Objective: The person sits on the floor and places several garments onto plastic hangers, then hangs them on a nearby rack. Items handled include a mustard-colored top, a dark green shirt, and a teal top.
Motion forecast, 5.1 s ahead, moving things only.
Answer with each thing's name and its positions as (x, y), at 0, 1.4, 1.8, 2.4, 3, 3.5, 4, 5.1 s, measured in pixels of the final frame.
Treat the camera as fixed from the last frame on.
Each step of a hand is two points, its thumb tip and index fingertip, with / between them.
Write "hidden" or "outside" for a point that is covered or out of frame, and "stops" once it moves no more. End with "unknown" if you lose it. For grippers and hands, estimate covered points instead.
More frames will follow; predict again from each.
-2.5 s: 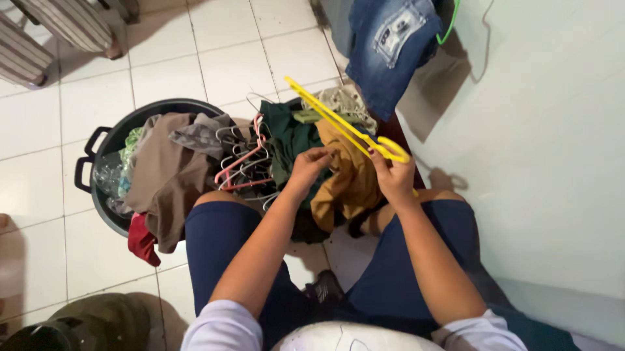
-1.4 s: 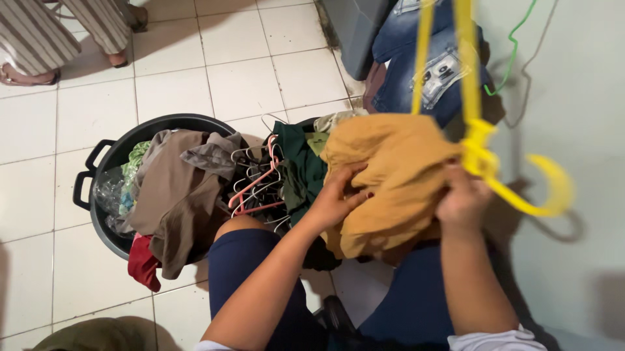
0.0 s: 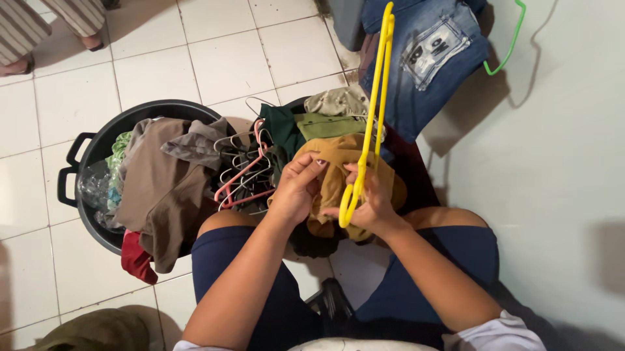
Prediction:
yellow plastic hanger: (373, 122) (438, 133) (393, 122) (380, 122) (415, 120) (405, 118) (331, 149) (353, 175)
mustard pants: (337, 180) (355, 174) (337, 175) (331, 177) (341, 186) (334, 190) (319, 186) (319, 195)
left hand: (322, 158)/(327, 159) (286, 160)/(280, 161) (274, 146)/(287, 150) (266, 143)/(268, 145) (303, 156)/(302, 161) (289, 162)/(290, 162) (214, 137)/(218, 135) (247, 137)/(245, 139)
right hand: (324, 216)/(348, 168) (411, 168)/(432, 148) (383, 164)/(389, 145) (384, 155)/(389, 143) (444, 151)/(419, 150) (442, 163)/(415, 165) (374, 164)/(368, 164) (376, 181)/(370, 186)

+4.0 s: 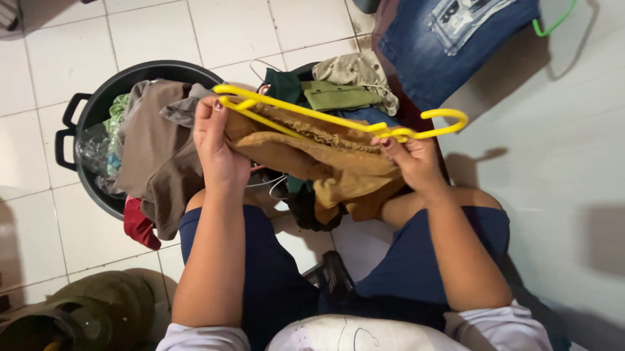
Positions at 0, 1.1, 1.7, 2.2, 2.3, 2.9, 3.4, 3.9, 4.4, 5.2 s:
yellow plastic hanger: (342, 122) (364, 151) (432, 105) (438, 99) (410, 103) (343, 143) (339, 149) (353, 147) (274, 113) outside
mustard pants: (327, 161) (328, 172) (354, 132) (332, 121) (327, 131) (318, 164) (317, 170) (325, 174) (305, 161) outside
left hand: (218, 104)/(222, 102) (253, 106)/(250, 109) (303, 128)/(283, 99) (230, 104)/(210, 86) (258, 110)/(230, 84) (265, 113)/(234, 96) (286, 129)/(295, 111) (303, 139)/(303, 132) (227, 117)/(227, 111) (258, 130)/(238, 107)
right hand: (387, 140)/(380, 140) (389, 158)/(381, 163) (464, 132)/(438, 134) (459, 129)/(437, 133) (430, 130)/(416, 132) (370, 165)/(364, 148) (357, 168)/(353, 161) (367, 164)/(362, 158) (361, 157)/(358, 150) outside

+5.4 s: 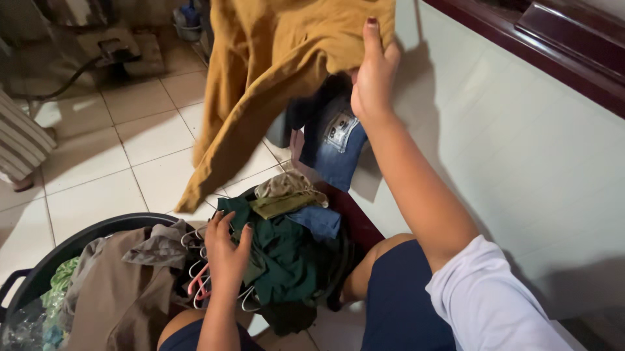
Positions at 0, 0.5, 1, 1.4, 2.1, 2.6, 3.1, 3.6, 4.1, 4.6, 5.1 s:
mustard pants: (273, 63) (294, 92) (285, 148) stops
dark green garment: (283, 258) (283, 258) (283, 258) (283, 258) (283, 258) (276, 236) (262, 199) (264, 187) (268, 172) (279, 189) (258, 197)
left hand: (248, 227)/(232, 214) (258, 229)/(242, 216) (273, 228)/(251, 210) (269, 226)/(245, 211) (249, 230)/(229, 218) (268, 237)/(247, 222) (304, 245)/(291, 217) (256, 218)/(259, 199) (274, 216)/(279, 203) (282, 207)/(273, 206) (267, 207)/(275, 206)
right hand: (369, 28)/(360, 24) (326, 76)/(338, 59) (300, 212)/(310, 183) (311, 227)/(313, 198) (301, 259)/(294, 235) (297, 251)/(294, 247) (335, 215)/(336, 209) (305, 250)/(297, 209) (365, 232)/(358, 206) (320, 210)/(316, 192) (314, 227)/(314, 189)

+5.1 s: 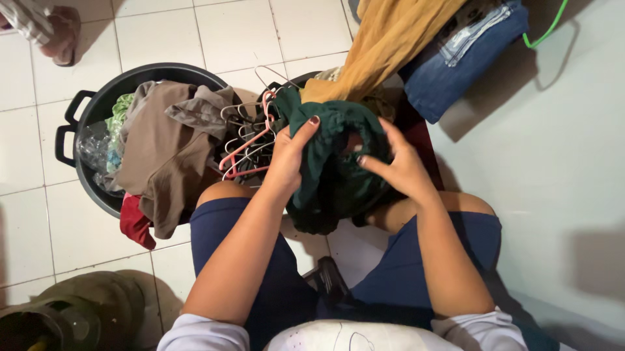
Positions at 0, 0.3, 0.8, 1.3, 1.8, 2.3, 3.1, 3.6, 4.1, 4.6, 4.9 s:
dark green garment: (337, 156) (333, 174) (332, 164) (326, 172) (298, 157) (288, 155) (281, 161) (271, 159) (242, 143) (239, 153) (248, 162)
left hand: (314, 123)/(323, 123) (347, 162)/(354, 161) (324, 137)/(304, 116) (323, 159)/(325, 147) (265, 116)/(264, 106) (215, 118)/(217, 105) (211, 116)/(223, 100) (181, 123)/(203, 112) (129, 141)/(151, 121) (142, 148)/(156, 129) (166, 139)/(180, 125)
right hand: (360, 162)/(374, 115) (345, 191)/(348, 138) (374, 139)/(376, 125) (354, 157)/(358, 132) (314, 193)/(320, 163) (330, 185)/(356, 149) (268, 240)/(264, 239) (278, 212)/(281, 199) (307, 193)/(322, 152) (298, 195)/(305, 174) (303, 213)/(308, 202)

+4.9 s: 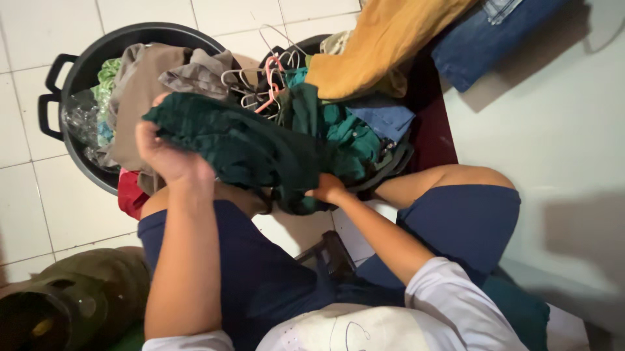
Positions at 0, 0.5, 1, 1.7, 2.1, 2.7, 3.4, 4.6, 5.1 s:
dark green garment: (249, 146) (324, 137) (434, 114) (330, 151) (343, 141) (349, 138) (354, 143) (354, 164) (348, 160)
pink plastic hanger: (271, 88) (271, 88) (271, 88) (271, 88) (271, 88) (244, 132) (231, 136) (306, 131) (310, 132)
white wire hanger: hidden hidden hidden (245, 135) (245, 135) (262, 141) (250, 144) (313, 134) (320, 138)
left hand: (153, 120)/(169, 103) (204, 105)/(214, 83) (260, 90)/(275, 88) (336, 201)/(337, 192) (335, 203)/(336, 192) (336, 205)/(341, 194) (337, 198)/(335, 189) (334, 202)/(335, 196) (334, 192)/(334, 182)
right hand: (305, 195)/(310, 182) (402, 131)/(392, 132) (553, 94)/(550, 82) (315, 151)/(309, 141) (260, 147)/(254, 126) (269, 154)/(266, 148) (264, 148)/(258, 141) (333, 129)/(333, 129) (338, 143)/(335, 125)

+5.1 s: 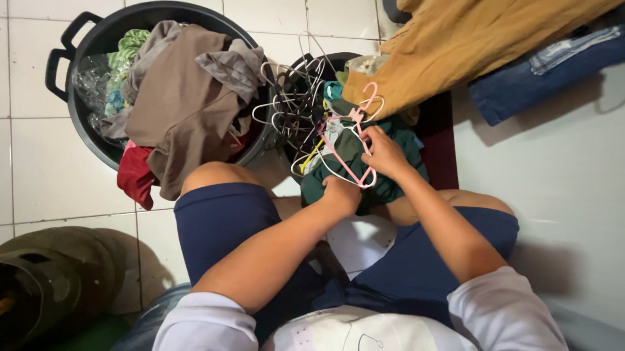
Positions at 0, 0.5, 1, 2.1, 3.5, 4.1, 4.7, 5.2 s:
dark green garment: (366, 174) (363, 168) (361, 172) (385, 164) (401, 134) (410, 169) (402, 156) (419, 158)
pink plastic hanger: (352, 141) (347, 138) (354, 99) (523, 131) (429, 103) (441, 132) (433, 96) (442, 95)
white wire hanger: (347, 148) (346, 146) (347, 157) (350, 89) stops
left hand: (349, 202)/(348, 192) (353, 203)/(354, 191) (355, 207)/(357, 200) (368, 124)/(370, 126) (358, 65)/(364, 65) (380, 93)/(373, 70) (352, 93)/(352, 76) (367, 75)/(340, 29)
right hand: (364, 156)/(364, 138) (357, 147)/(364, 145) (379, 101)/(379, 106) (563, 169)/(497, 175) (464, 131)/(432, 152) (460, 141)/(457, 138) (448, 149)/(461, 129) (495, 173)/(479, 162)

